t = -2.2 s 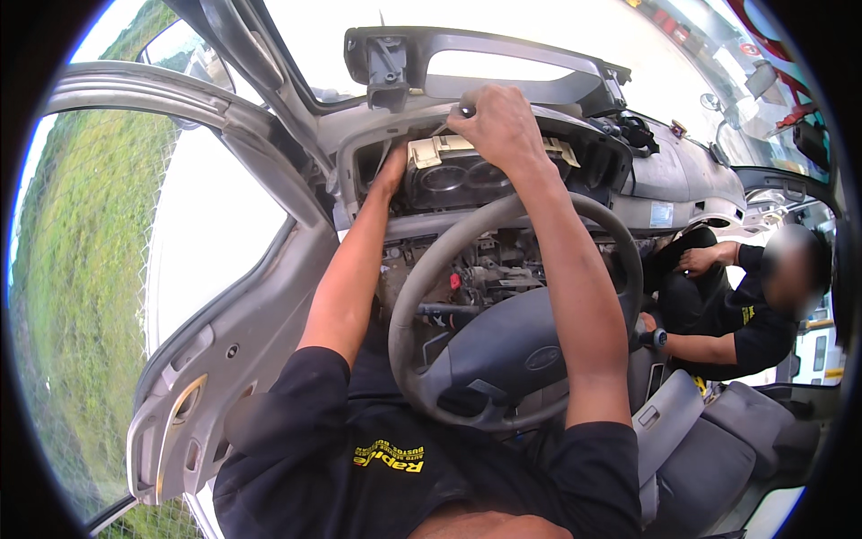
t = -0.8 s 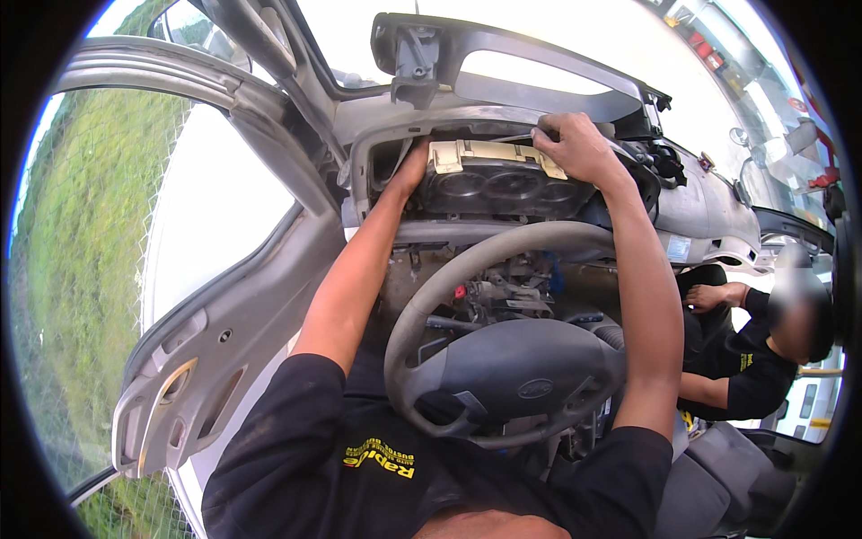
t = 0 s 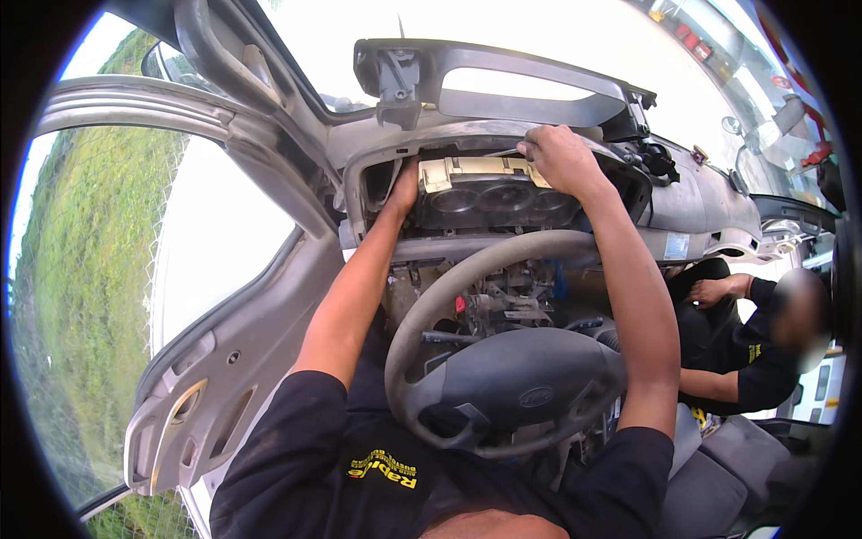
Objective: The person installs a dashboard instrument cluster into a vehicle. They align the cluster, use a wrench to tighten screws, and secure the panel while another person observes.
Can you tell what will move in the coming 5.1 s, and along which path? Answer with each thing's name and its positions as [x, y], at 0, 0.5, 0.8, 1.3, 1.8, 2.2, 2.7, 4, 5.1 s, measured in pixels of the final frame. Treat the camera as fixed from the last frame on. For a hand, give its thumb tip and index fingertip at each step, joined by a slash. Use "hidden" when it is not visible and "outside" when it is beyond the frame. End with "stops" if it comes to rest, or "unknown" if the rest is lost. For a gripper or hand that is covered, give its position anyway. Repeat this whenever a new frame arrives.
silver metal wrench: [509, 151] [465, 143] [415, 140] [485, 145] [511, 144] [496, 143] [535, 162] [447, 129] [507, 147]
left hand: [413, 155]/[415, 150] [409, 153]/[412, 146] [404, 147]/[402, 138] [423, 155]/[424, 149] [387, 153]/[394, 147] [399, 151]/[403, 146] [440, 160]/[440, 153] [405, 145]/[409, 138] [405, 189]/[407, 193]
right hand: [522, 145]/[532, 150] [462, 148]/[477, 145] [415, 147]/[432, 142] [483, 147]/[501, 147] [521, 136]/[528, 138] [507, 138]/[514, 141] [549, 159]/[558, 165] [445, 143]/[459, 143] [512, 136]/[522, 160]

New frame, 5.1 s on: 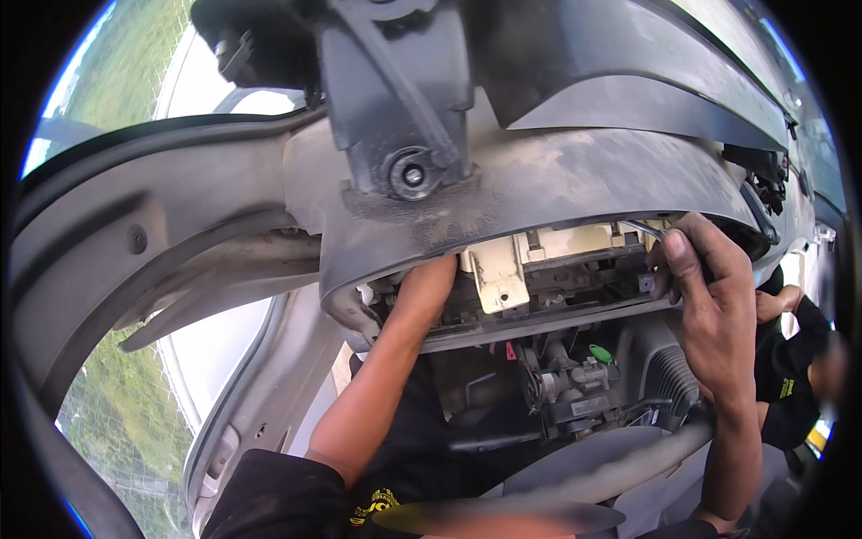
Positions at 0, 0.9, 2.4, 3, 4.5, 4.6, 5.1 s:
silver metal wrench: [649, 230] [652, 229] hidden hidden [619, 199] [618, 196] [614, 205]
left hand: [450, 220]/[451, 210] [460, 215]/[461, 207] [463, 219]/[468, 210] [469, 178]/[474, 175] [465, 153]/[465, 150] [467, 155]/[466, 151] [474, 159]/[474, 155]
right hand: [669, 226]/[665, 257] [690, 250]/[694, 228] [466, 293]/[489, 287] [633, 268]/[660, 275] [653, 181]/[650, 202] [649, 180]/[648, 199] [645, 196]/[652, 201]

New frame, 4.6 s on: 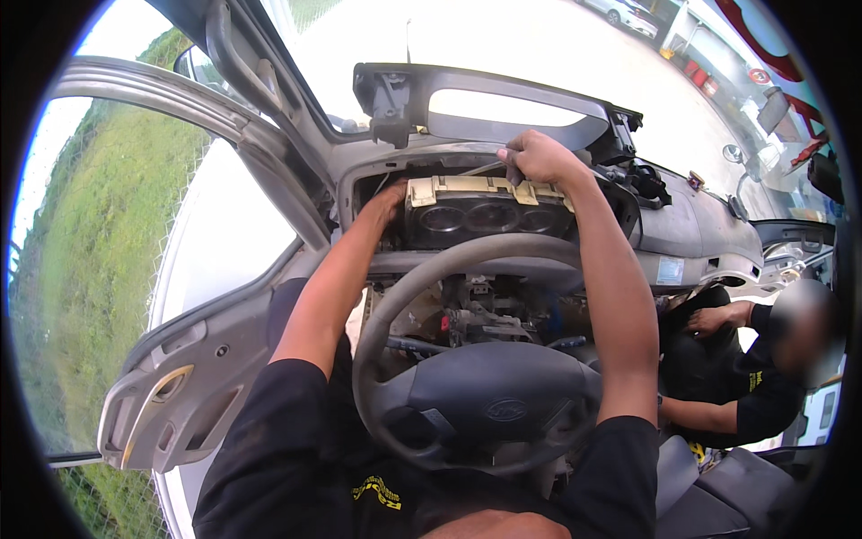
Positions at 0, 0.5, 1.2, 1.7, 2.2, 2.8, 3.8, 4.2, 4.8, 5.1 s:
right hand: [499, 151]/[510, 170] [495, 155]/[511, 169] [491, 159]/[507, 172] [509, 169]/[526, 176] [487, 167]/[503, 171] [493, 157]/[514, 154] [517, 163]/[522, 156] [500, 168]/[503, 162] [513, 174]/[515, 166] [509, 174]/[510, 169]

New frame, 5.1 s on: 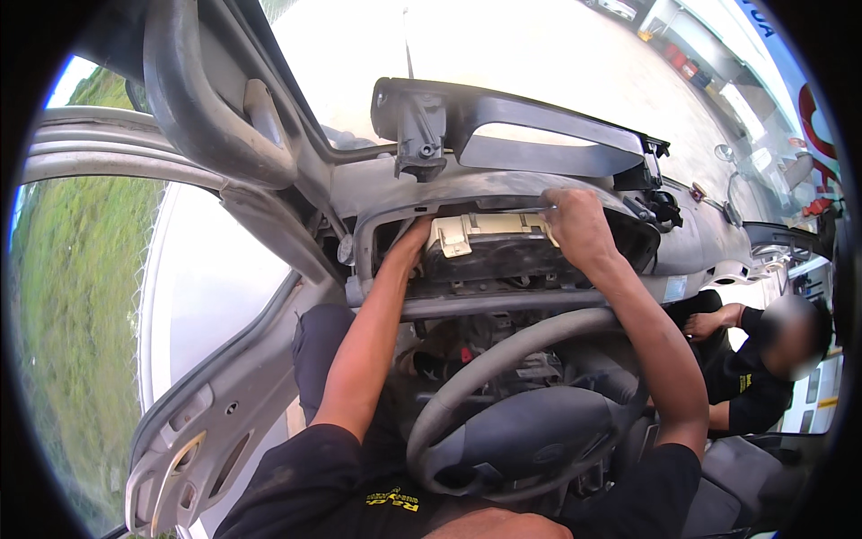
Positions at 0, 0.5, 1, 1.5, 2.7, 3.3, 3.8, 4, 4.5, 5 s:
silver metal wrench: [523, 209] [486, 209] [445, 210] [438, 206] [520, 205] [518, 203] [516, 204] [526, 205] [519, 204] [517, 203]
left hand: [437, 202]/[439, 207] [430, 200]/[434, 200] [445, 198]/[441, 196] [445, 199]/[449, 203] [438, 204]/[444, 208] [436, 193]/[435, 195] [427, 195]/[424, 197] [440, 193]/[437, 196] [431, 194]/[431, 191] [428, 191]/[422, 190]
right hand: [545, 213]/[545, 205] [488, 211]/[483, 202] [464, 211]/[459, 203] [448, 214]/[453, 205] [541, 207]/[544, 202] [541, 205]/[539, 200] [541, 204]/[537, 196] [550, 210]/[545, 203] [537, 208]/[539, 206] [540, 206]/[535, 202]

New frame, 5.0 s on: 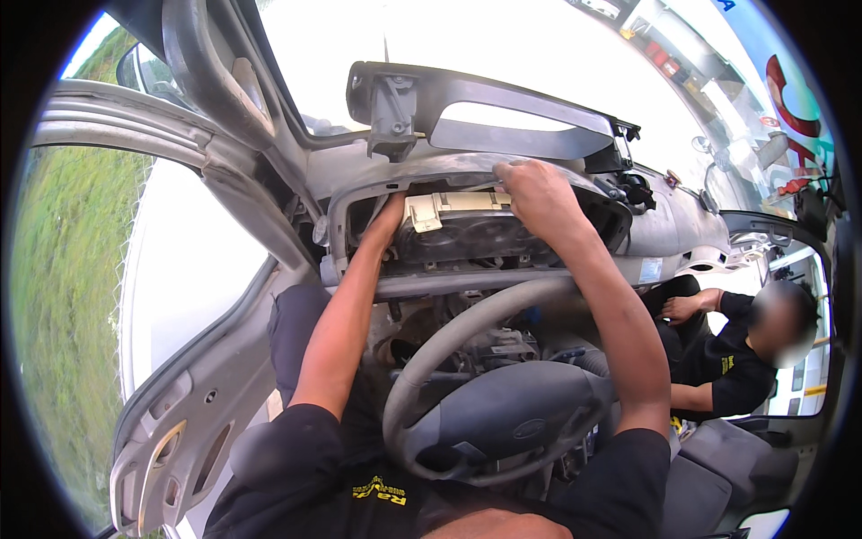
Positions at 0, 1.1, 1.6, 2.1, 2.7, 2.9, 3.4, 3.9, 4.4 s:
silver metal wrench: [490, 183] [467, 187] [477, 186] [488, 186] [484, 190] [479, 188] [483, 188] [466, 190] hidden
right hand: [512, 185]/[508, 182] [485, 182]/[482, 185] [494, 189]/[492, 183] [504, 187]/[510, 187] [506, 190]/[504, 194] [502, 193]/[500, 195] [508, 191]/[507, 191] [493, 192]/[488, 192] [469, 183]/[467, 184]

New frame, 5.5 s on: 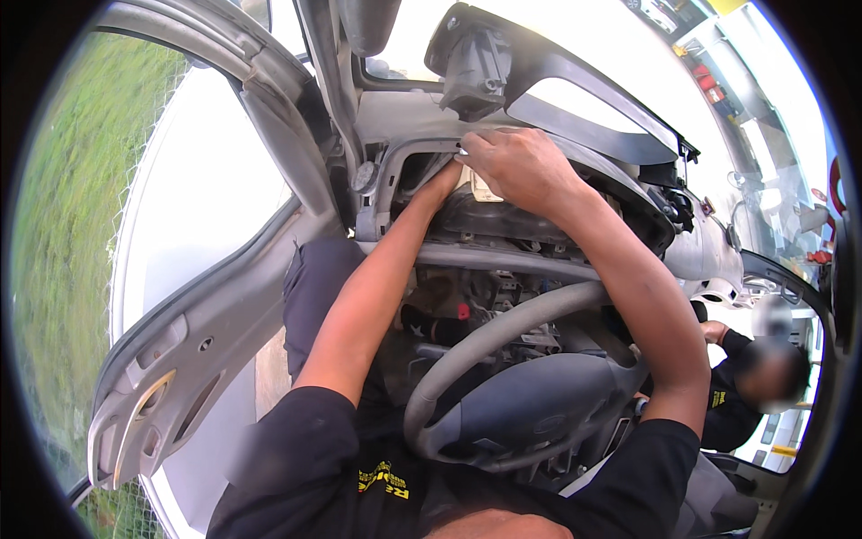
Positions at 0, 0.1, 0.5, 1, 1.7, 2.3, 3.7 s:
silver metal wrench: [461, 152] [462, 155] [479, 146] [566, 170] [590, 193] [565, 183] hidden
left hand: [469, 141]/[454, 135] [471, 145]/[462, 139] [471, 141]/[468, 147] [451, 154]/[450, 154] [451, 179]/[446, 182] [452, 181]/[449, 186] [460, 182]/[455, 188]
right hand: [488, 162]/[483, 150] [487, 164]/[482, 152] [497, 154]/[495, 142] [579, 179]/[588, 171] [602, 198]/[603, 188] [583, 196]/[580, 171] [489, 192]/[473, 152]

